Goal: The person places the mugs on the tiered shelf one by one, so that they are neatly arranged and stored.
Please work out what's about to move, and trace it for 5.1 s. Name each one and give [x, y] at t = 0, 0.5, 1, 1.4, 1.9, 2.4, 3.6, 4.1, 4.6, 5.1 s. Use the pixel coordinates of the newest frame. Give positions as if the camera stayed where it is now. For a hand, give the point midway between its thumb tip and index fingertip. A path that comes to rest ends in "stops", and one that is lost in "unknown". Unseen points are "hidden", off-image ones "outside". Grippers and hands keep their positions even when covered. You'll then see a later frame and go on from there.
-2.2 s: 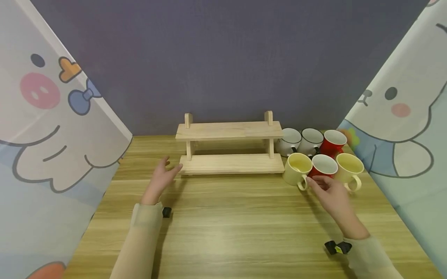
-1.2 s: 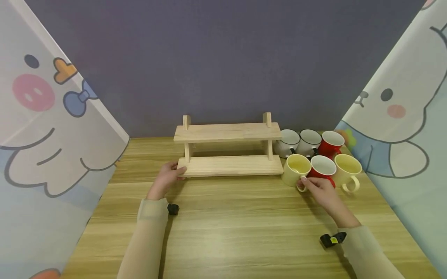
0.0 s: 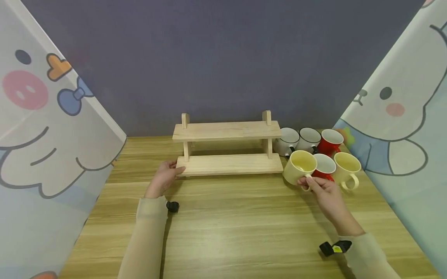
yellow mug: [300, 167] [293, 153] [271, 129] [261, 117] stops
right hand: [307, 181] [299, 166] [274, 138] [261, 123] [256, 121] [258, 123] [321, 152] [344, 166] [336, 182] [331, 183]

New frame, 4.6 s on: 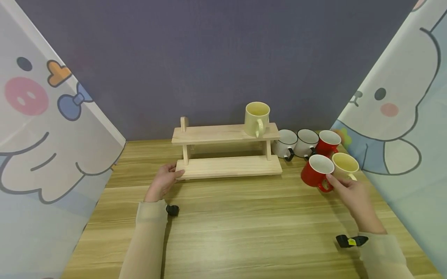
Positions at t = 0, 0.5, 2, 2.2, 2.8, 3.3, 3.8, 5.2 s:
red mug: [317, 170] [317, 170] [290, 166] [278, 165] [242, 157] [226, 138] [222, 122] [222, 121]
right hand: [334, 182] [329, 183] [302, 183] [291, 182] [251, 172] [228, 151] [218, 130] [218, 127]

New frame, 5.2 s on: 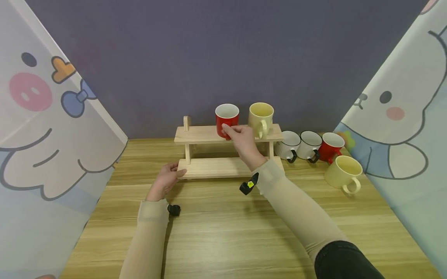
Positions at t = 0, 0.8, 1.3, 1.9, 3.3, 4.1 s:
right hand: [221, 127] [232, 137] [248, 144] [281, 149] [368, 169] [356, 188]

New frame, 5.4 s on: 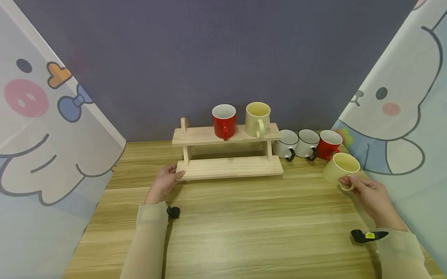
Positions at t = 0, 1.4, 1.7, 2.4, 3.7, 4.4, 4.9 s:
yellow mug: [342, 169] [296, 166] [277, 165] [219, 163] [194, 123] stops
right hand: [352, 180] [308, 180] [289, 180] [227, 176] [186, 129] [184, 129] [189, 137]

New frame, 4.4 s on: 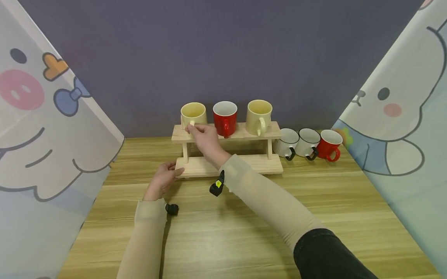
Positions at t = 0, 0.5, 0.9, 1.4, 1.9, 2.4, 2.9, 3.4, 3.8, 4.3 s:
right hand: [184, 126] [189, 134] [204, 141] [231, 147] [264, 149] [291, 144] [300, 145] [294, 149] [288, 151] [289, 150]

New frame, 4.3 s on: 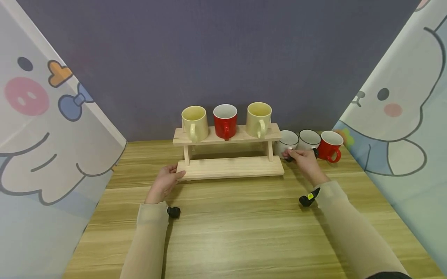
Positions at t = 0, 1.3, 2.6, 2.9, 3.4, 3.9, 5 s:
white mug with black rim and handle: [287, 143] [292, 147] [261, 156] stops
right hand: [289, 151] [296, 158] [261, 168] [260, 168] [261, 170] [282, 162] [324, 147]

